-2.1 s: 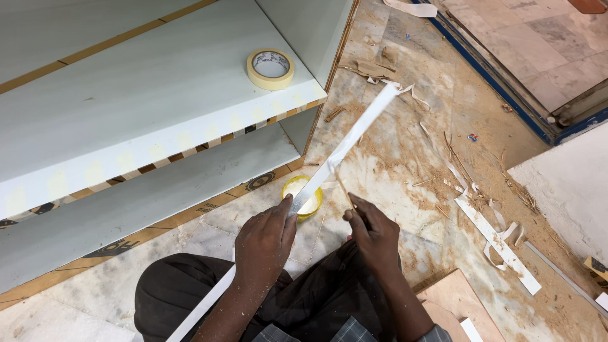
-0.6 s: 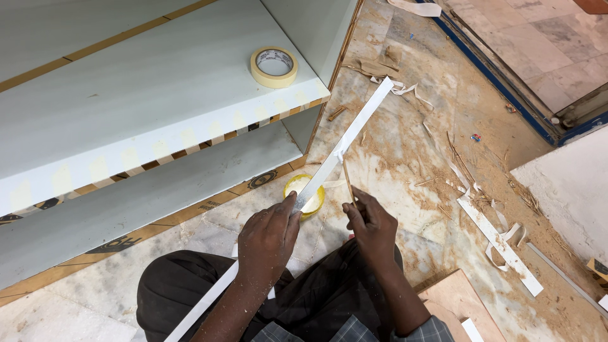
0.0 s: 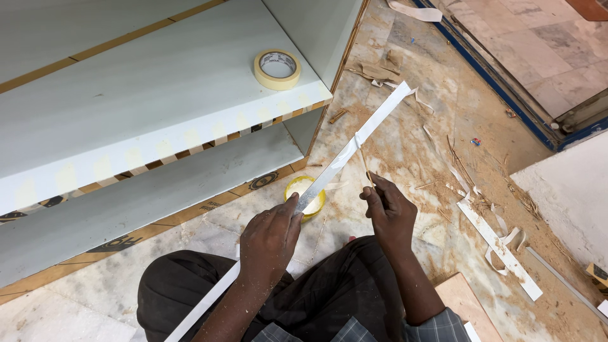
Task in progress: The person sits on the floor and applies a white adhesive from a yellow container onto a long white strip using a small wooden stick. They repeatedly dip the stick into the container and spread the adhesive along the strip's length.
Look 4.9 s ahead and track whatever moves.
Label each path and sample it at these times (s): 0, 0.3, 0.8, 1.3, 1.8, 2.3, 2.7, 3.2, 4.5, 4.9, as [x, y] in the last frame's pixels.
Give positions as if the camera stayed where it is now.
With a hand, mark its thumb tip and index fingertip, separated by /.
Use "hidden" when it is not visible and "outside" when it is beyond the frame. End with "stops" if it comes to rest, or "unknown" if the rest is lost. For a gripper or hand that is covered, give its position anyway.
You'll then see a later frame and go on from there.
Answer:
small wooden stick: [367, 171] [352, 176] [339, 195] [354, 178] [363, 176] [347, 194] [370, 169] [366, 181] [342, 183] [329, 213]
right hand: [365, 190]/[370, 174] [353, 197]/[358, 180] [336, 217]/[343, 199] [352, 199]/[357, 181] [358, 200]/[364, 183] [344, 210]/[349, 194] [366, 189]/[373, 172] [366, 202]/[373, 186] [341, 205]/[345, 190] [330, 233]/[335, 220]

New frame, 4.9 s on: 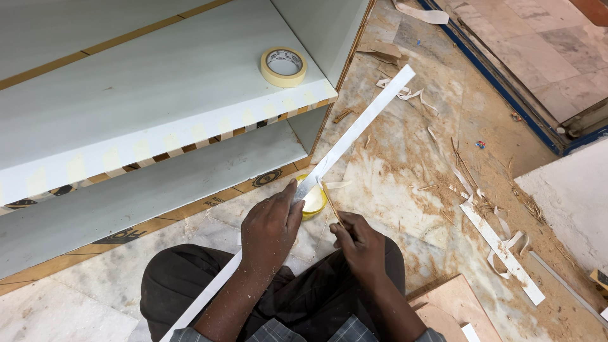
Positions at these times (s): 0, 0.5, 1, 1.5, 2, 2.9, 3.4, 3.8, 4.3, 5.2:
long white strip: [305, 188] [304, 191] [301, 191] [336, 186] [344, 196] [326, 196] [318, 193] [319, 193] [325, 192] [325, 188]
small wooden stick: [333, 207] [342, 182] [330, 200] [381, 190] [400, 172] [415, 184] [406, 177] [385, 164] [372, 168] [375, 177]
left hand: [302, 204]/[293, 182] [305, 206]/[292, 179] [305, 201]/[290, 175] [337, 203]/[324, 170] [351, 215]/[333, 171] [330, 209]/[318, 185] [324, 203]/[314, 179] [320, 204]/[312, 182] [324, 205]/[316, 184] [323, 201]/[315, 181]
right hand: [333, 227]/[339, 214] [344, 207]/[349, 193] [327, 219]/[333, 210] [367, 192]/[370, 190] [377, 183]/[377, 181] [398, 193]/[388, 188] [405, 201]/[402, 186] [393, 189]/[393, 172] [382, 192]/[384, 176] [384, 203]/[386, 188]

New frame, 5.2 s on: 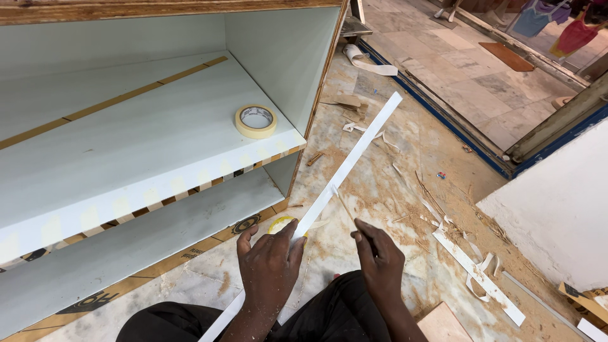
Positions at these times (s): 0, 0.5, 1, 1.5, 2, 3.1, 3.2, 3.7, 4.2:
long white strip: [303, 227] [304, 227] [303, 224] [305, 224] [304, 223] [301, 226] [303, 228] [316, 239] [320, 237]
small wooden stick: [348, 213] [331, 218] [332, 227] [332, 221] [334, 221] [347, 236] [387, 226] [383, 210] [390, 187]
left hand: [302, 240]/[292, 222] [303, 240]/[294, 221] [303, 237]/[294, 219] [305, 237]/[294, 219] [305, 236]/[294, 218] [304, 234]/[288, 220] [307, 237]/[291, 223] [322, 251]/[309, 230] [319, 253]/[311, 230]
right hand: [359, 237]/[359, 222] [342, 240]/[342, 225] [341, 253]/[343, 238] [341, 245]/[343, 230] [339, 243]/[343, 227] [342, 246]/[347, 229] [359, 235]/[359, 222] [383, 216]/[359, 201] [387, 197]/[374, 200]

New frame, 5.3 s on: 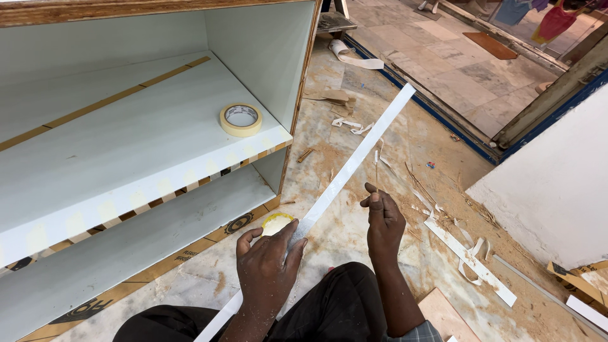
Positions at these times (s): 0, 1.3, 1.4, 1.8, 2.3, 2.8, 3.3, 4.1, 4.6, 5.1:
long white strip: [303, 228] [305, 225] [305, 225] [306, 225] [301, 224] [314, 228] [316, 224] [277, 222] [271, 222] [255, 228]
small wooden stick: [377, 182] [381, 173] [380, 170] [375, 173] [377, 207] [347, 214] [354, 206] [315, 201] [311, 197] [303, 211]
left hand: [304, 242]/[294, 222] [304, 239]/[294, 219] [305, 239]/[296, 219] [306, 239]/[297, 219] [307, 235]/[297, 214] [322, 243]/[305, 209] [295, 242]/[284, 229] [208, 315]/[178, 271] [242, 265]/[234, 248] [237, 259]/[227, 243]
right hand: [375, 195]/[363, 203] [380, 186]/[375, 182] [379, 181]/[372, 187] [375, 184]/[370, 188] [364, 211]/[352, 199] [334, 224]/[323, 215] [353, 207]/[339, 197] [318, 196]/[311, 186] [312, 193]/[299, 188] [311, 202]/[291, 196]

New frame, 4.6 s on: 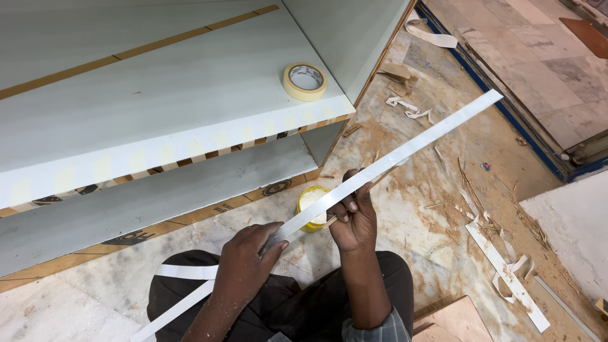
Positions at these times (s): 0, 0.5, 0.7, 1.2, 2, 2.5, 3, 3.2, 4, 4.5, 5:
long white strip: [321, 206] [301, 208] [296, 209] [297, 215] [297, 206] [303, 205] [310, 207] [312, 211] [310, 217] stops
small wooden stick: [369, 188] [352, 200] [351, 198] hidden hidden [345, 205] [382, 199] [376, 192] [357, 198] [350, 218] [350, 227]
left hand: [285, 244]/[278, 225] [281, 237]/[272, 218] [276, 236]/[268, 218] [282, 238]/[275, 219] [283, 228]/[274, 212] [285, 231]/[277, 215] [293, 233]/[284, 215] [297, 235]/[289, 217] stops
right hand: [371, 184]/[356, 175] [363, 192]/[342, 181] [342, 215]/[341, 208] [332, 204]/[332, 202] [339, 200]/[337, 197] [353, 210]/[353, 210] [385, 219]/[388, 214] [375, 212]/[379, 207] [360, 224]/[363, 219] [352, 240]/[356, 236] [352, 248]/[356, 247]

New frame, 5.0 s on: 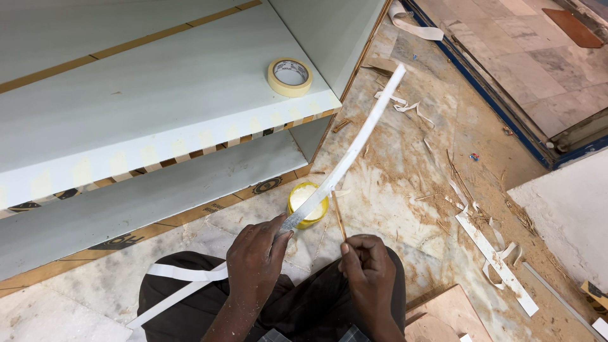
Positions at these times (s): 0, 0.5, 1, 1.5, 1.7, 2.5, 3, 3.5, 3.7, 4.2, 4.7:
long white strip: [297, 217] [300, 222] [295, 221] [305, 225] [306, 229] [319, 234] [325, 245] [335, 243] [340, 234] [322, 226] [324, 228]
small wooden stick: [341, 224] [335, 224] [365, 247] [400, 226] [386, 216] [380, 214] [386, 212] [388, 213] [381, 213] [386, 224] [366, 215]
left hand: [290, 235]/[282, 215] [294, 238]/[285, 219] [290, 238]/[281, 219] [297, 243]/[290, 225] [300, 246]/[293, 228] [306, 253]/[297, 238] [321, 273]/[307, 234] [343, 268]/[327, 224] [344, 245]/[340, 223] [321, 238]/[315, 217] [323, 240]/[316, 220]
right hand: [343, 246]/[347, 245] [334, 245]/[339, 245] [364, 251]/[359, 243] [392, 220]/[381, 218] [382, 207]/[377, 208] [386, 202]/[381, 195] [396, 201]/[383, 191] [396, 199]/[382, 189] [391, 202]/[377, 194] [388, 238]/[388, 220] [369, 234]/[371, 213]

